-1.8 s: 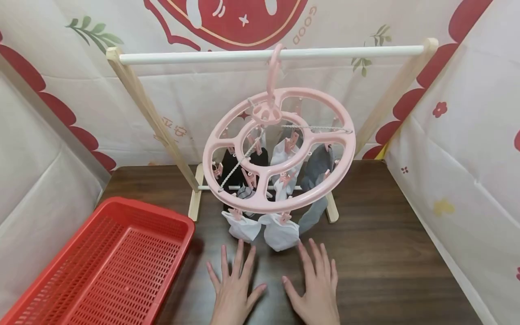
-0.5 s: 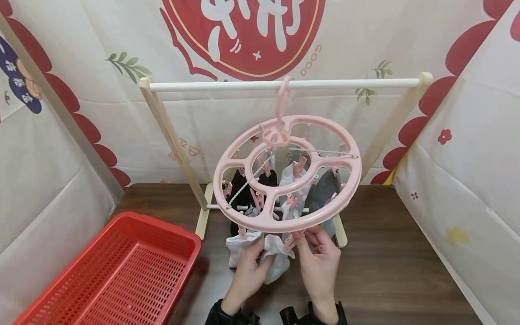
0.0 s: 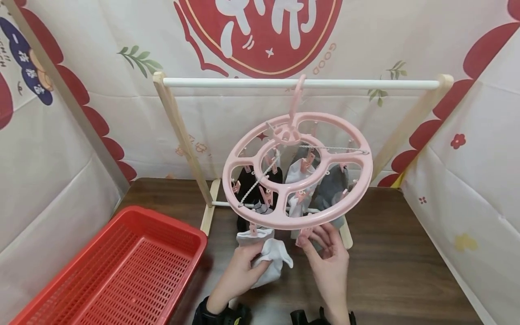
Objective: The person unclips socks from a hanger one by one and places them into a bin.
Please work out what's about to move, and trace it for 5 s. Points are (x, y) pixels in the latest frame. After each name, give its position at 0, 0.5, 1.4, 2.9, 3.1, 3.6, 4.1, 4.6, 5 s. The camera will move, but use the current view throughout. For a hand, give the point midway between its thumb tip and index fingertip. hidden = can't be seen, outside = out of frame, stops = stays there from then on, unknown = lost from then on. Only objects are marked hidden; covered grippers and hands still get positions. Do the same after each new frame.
white sock: (272, 259) (242, 256) (147, 250) (156, 281) stops
white sock: (250, 238) (250, 238) (244, 249) (244, 253) (244, 253) (246, 261) (232, 264) (207, 261) (181, 261)
left hand: (280, 258) (245, 251) (156, 250) (230, 246) (241, 249) (250, 258) (235, 254) (207, 249) (177, 247)
right hand: (316, 228) (296, 243) (250, 233) (256, 220) (257, 223) (264, 227) (283, 225) (307, 225) (324, 225)

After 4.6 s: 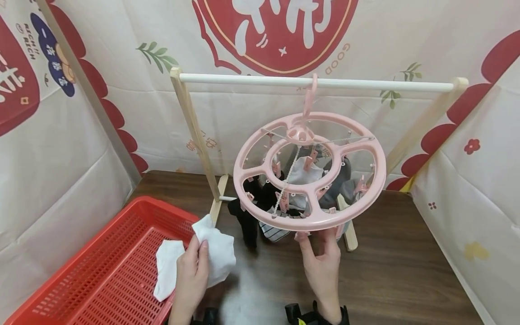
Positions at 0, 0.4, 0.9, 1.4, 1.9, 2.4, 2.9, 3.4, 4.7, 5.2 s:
white sock: (216, 252) (193, 250) (168, 243) (147, 239) (172, 246) (175, 250) stops
short black sock: (247, 218) (247, 218) (247, 218) (247, 218) (247, 218) (247, 218) (247, 218) (247, 218) (293, 261) (276, 255)
left hand: (216, 242) (187, 238) (161, 237) (150, 241) (165, 242) (189, 242) (212, 243) (259, 255) (294, 261) (279, 264)
right hand: (314, 222) (331, 223) (347, 224) (357, 224) (353, 226) (293, 233) (278, 226) (297, 236) (322, 237) (329, 235)

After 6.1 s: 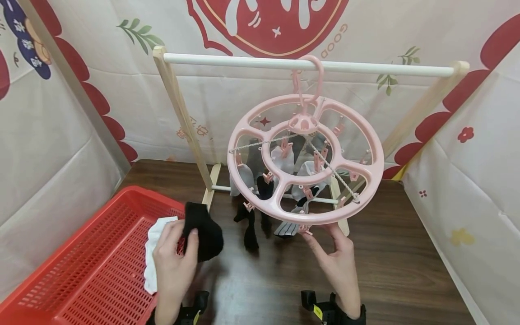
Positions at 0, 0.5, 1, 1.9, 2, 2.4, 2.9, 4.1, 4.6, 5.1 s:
short black sock: (202, 233) (167, 232) (152, 233) (169, 241) (171, 241) (161, 248) stops
black and white striped sock: (288, 227) (288, 227) (288, 227) (288, 227) (288, 227) (288, 227) (288, 227) (258, 235) (235, 230) (166, 229)
left hand: (203, 226) (163, 226) (147, 227) (185, 230) (191, 231) (219, 236) (245, 240) (263, 231) (236, 228) (169, 229)
right hand: (315, 227) (313, 229) (310, 229) (299, 193) (298, 190) (296, 184) (297, 195) (291, 195) (300, 196) (300, 195)

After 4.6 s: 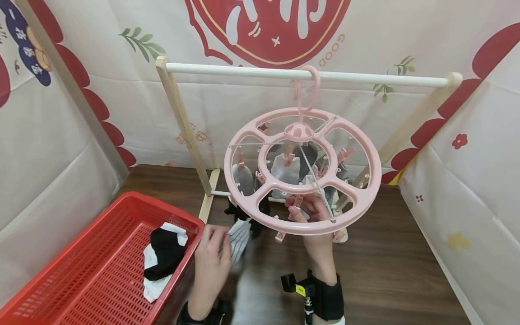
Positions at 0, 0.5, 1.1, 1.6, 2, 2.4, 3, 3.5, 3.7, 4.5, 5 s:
black and white striped sock: (240, 237) (174, 235) (163, 239) (173, 245) (172, 258) stops
black sock: (238, 212) (238, 212) (238, 212) (238, 212) (238, 212) (234, 225) (243, 238) (251, 257) (244, 264) (183, 237) (141, 231)
left hand: (237, 233) (170, 235) (155, 243) (198, 240) (218, 246) (221, 246) (245, 234) (245, 251) (240, 250) (171, 224) (139, 223)
right hand: (301, 201) (300, 200) (305, 200) (284, 221) (257, 208) (231, 198) (240, 212) (256, 217) (262, 213) (267, 213) (260, 218)

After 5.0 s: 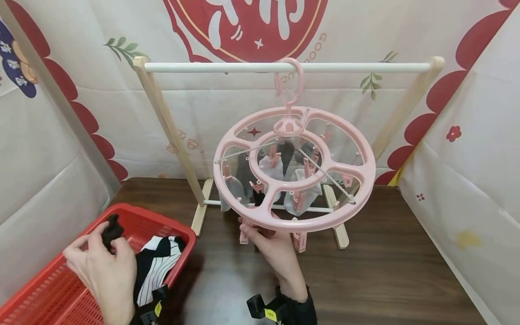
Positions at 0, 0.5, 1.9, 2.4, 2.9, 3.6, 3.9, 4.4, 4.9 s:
pink round clip hanger: (293, 167) (290, 168) (289, 178) (286, 176) (291, 179) (298, 175) (294, 174) (284, 172) (286, 174)
black sock: (113, 234) (88, 279) (88, 279) (88, 279) (88, 279) (88, 279) (88, 279) hidden hidden
black sock: (259, 199) (259, 199) (259, 199) (235, 247) (231, 257) (174, 242) (151, 238) (121, 240) (97, 241)
left hand: (120, 232) (143, 225) (223, 219) (241, 232) (243, 247) (190, 226) (159, 225) (128, 230) (106, 235)
right hand: (250, 221) (267, 211) (254, 199) (254, 198) (266, 196) (277, 199) unknown

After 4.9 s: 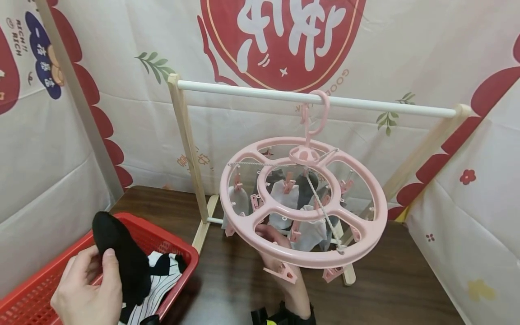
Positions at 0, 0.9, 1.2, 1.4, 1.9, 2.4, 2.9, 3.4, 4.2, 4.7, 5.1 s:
pink round clip hanger: (302, 198) (300, 195) (300, 195) (300, 195) (300, 195) (300, 195) (293, 191) (292, 185) (285, 185) (294, 187) (290, 184)
black sock: (123, 256) (138, 272) stops
left hand: (115, 245) (135, 244) (141, 243) (144, 243) (154, 242) (156, 241) (157, 241) (160, 240) (164, 240) (165, 240) (172, 239)
right hand: (263, 232) (305, 238) unknown

